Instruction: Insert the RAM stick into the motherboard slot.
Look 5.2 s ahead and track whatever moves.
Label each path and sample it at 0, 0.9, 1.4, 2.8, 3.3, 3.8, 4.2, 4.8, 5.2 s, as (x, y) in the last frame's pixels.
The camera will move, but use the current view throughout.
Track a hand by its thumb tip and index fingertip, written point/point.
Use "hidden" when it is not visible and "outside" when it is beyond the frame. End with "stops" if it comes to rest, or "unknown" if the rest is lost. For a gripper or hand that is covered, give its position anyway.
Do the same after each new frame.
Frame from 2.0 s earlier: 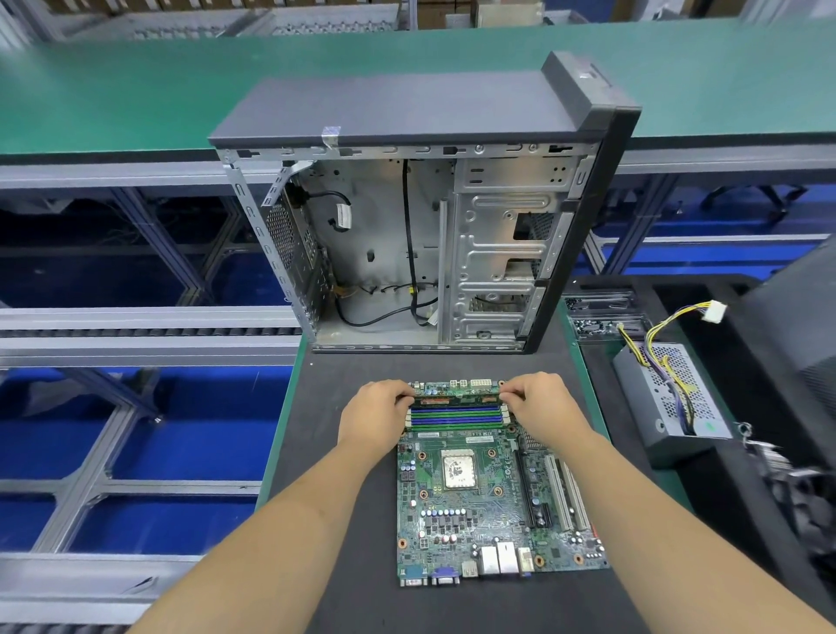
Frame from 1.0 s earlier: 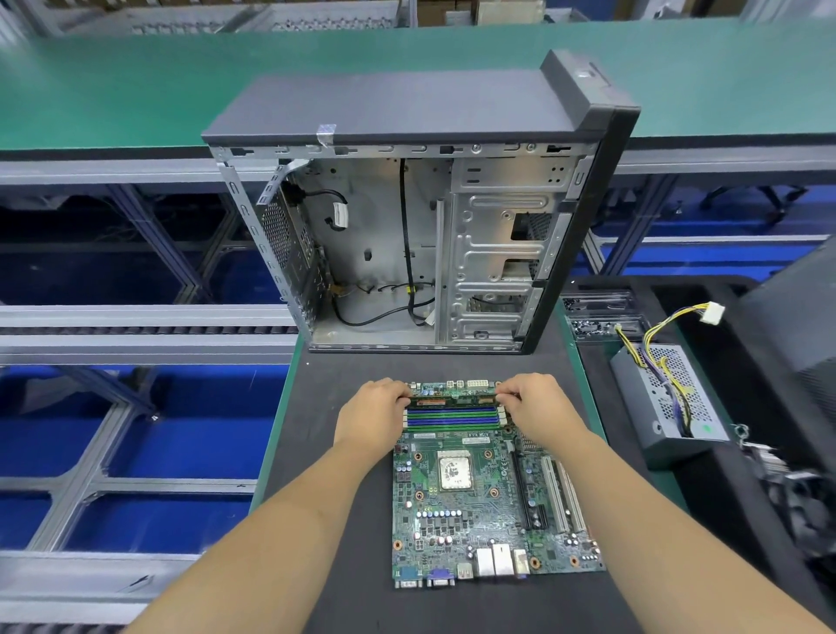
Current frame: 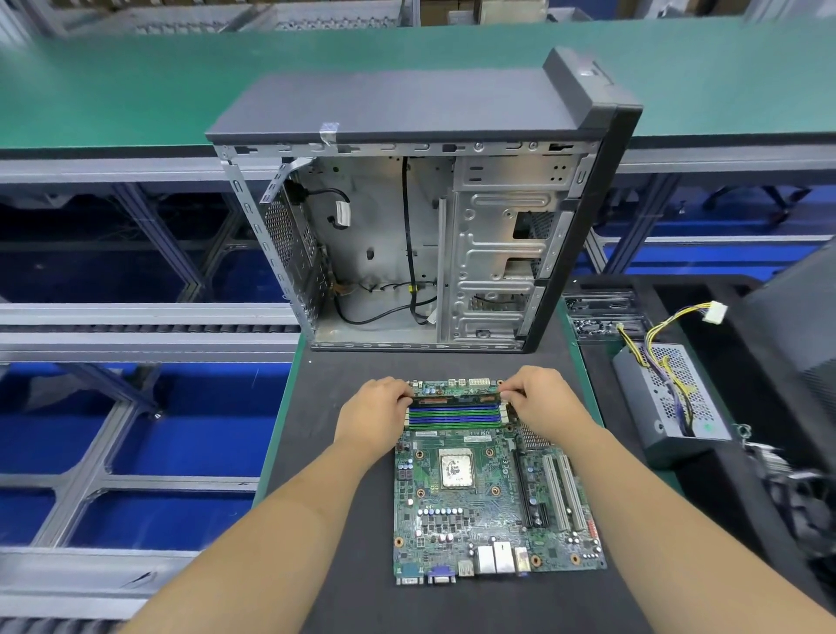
left hand: (404, 392)/(411, 392) (445, 395)/(444, 388) (417, 381)/(405, 388) (437, 392)/(391, 395) (445, 397)/(390, 398) (441, 398)/(390, 403) (444, 396)/(393, 396) (414, 394)/(407, 419) (414, 398)/(405, 415)
right hand: (508, 391)/(503, 399) (503, 395)/(497, 400) (488, 394)/(502, 410) (462, 401)/(500, 409) (453, 398)/(498, 401) (451, 400)/(499, 400) (453, 396)/(500, 403) (485, 396)/(514, 414) (482, 400)/(514, 410)

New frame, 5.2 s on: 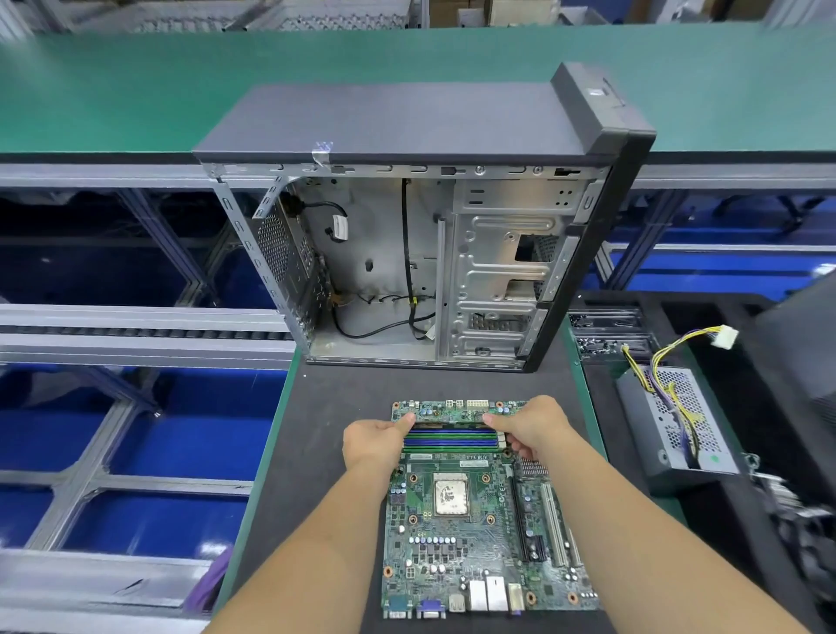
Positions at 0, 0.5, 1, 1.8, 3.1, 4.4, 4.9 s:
left hand: (410, 416)/(400, 435) (412, 436)/(395, 427) (405, 438)/(394, 438) (411, 413)/(400, 433) (415, 430)/(402, 442) (406, 427)/(401, 439) (431, 412)/(395, 430)
right hand: (481, 420)/(513, 432) (487, 437)/(511, 440) (495, 438)/(507, 442) (479, 413)/(521, 428) (487, 419)/(515, 443) (480, 419)/(522, 433) (466, 415)/(512, 432)

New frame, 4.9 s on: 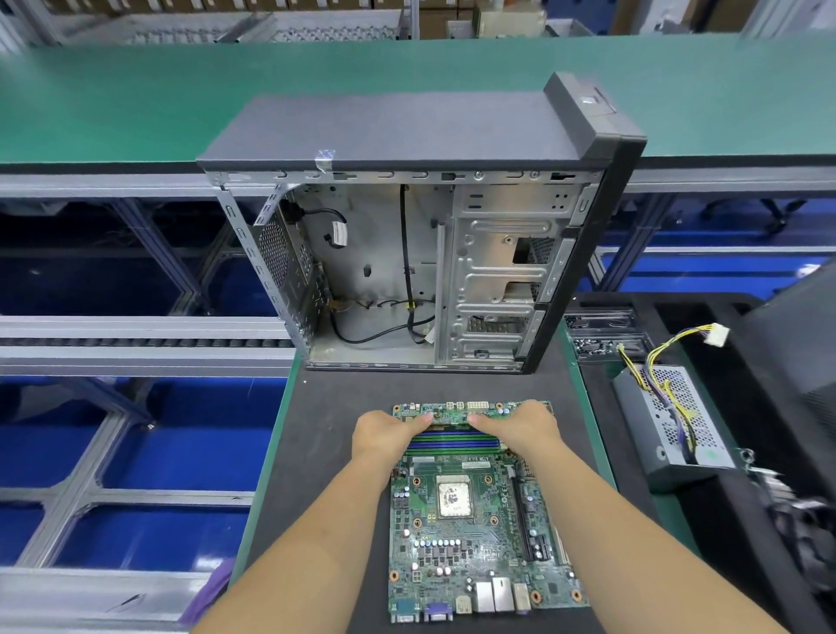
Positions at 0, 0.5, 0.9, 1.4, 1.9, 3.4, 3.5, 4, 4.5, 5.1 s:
RAM stick: (452, 427) (452, 428) (453, 427) (453, 428) (452, 428) (450, 425) (450, 426) (453, 430) (474, 427) (474, 427)
left hand: (432, 415)/(397, 433) (397, 430)/(399, 432) (407, 409)/(398, 429) (437, 419)/(403, 436) (436, 420)/(396, 435) (419, 418)/(399, 438) (417, 419)/(396, 437) (403, 438)/(396, 426) (396, 437)/(385, 420) (405, 460)/(395, 460)
right hand: (467, 417)/(513, 433) (506, 427)/(512, 438) (489, 416)/(508, 431) (465, 422)/(509, 428) (465, 422)/(509, 422) (475, 422)/(509, 435) (478, 416)/(518, 438) (500, 445)/(496, 442) (532, 420)/(530, 423) (524, 463)/(561, 455)

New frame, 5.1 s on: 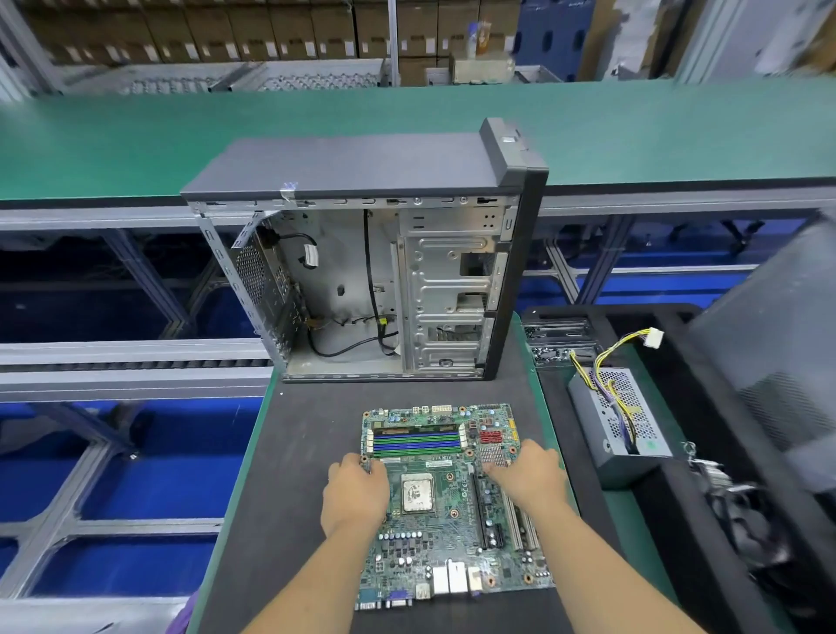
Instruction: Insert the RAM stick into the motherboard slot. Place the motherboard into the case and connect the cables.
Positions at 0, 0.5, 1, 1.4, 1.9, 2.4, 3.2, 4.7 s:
green motherboard: (448, 503) (478, 481) (690, 496) (744, 538) (743, 542) (682, 499) stops
open computer case: (381, 269) (381, 269) (381, 269) (381, 269) (381, 269) (385, 270) (377, 295) (388, 416)
left hand: (372, 462)/(364, 464) (396, 438)/(387, 435) (582, 441)/(560, 416) (614, 493)/(602, 460) (595, 463)/(583, 441) (316, 289)/(269, 300) (213, 286)/(217, 287) (372, 378)/(394, 329)
right hand: (483, 462)/(520, 455) (522, 456)/(551, 437) (706, 462)/(759, 449) (749, 504)/(789, 487) (741, 485)/(768, 468) (449, 296)/(525, 270) (493, 273)/(509, 299) (409, 433)/(428, 366)

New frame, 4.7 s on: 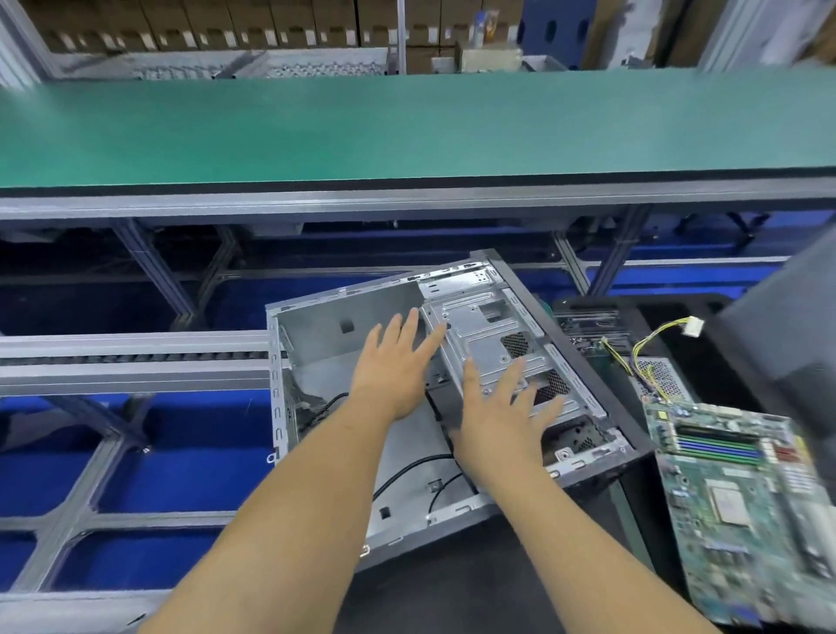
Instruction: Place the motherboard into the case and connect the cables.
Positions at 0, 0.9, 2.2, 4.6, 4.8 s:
open computer case: (438, 405) (435, 445) (455, 425) stops
long black cables: (438, 456) (438, 456) (514, 445) (578, 391) (578, 396)
left hand: (418, 368)/(440, 318) (428, 376)/(409, 365) (488, 429)/(481, 415) (446, 389)/(442, 397) (427, 401)/(416, 418)
right hand: (460, 422)/(478, 355) (502, 376)/(482, 311) (492, 421)/(503, 405) (521, 357)/(519, 356) (529, 359)/(530, 358)

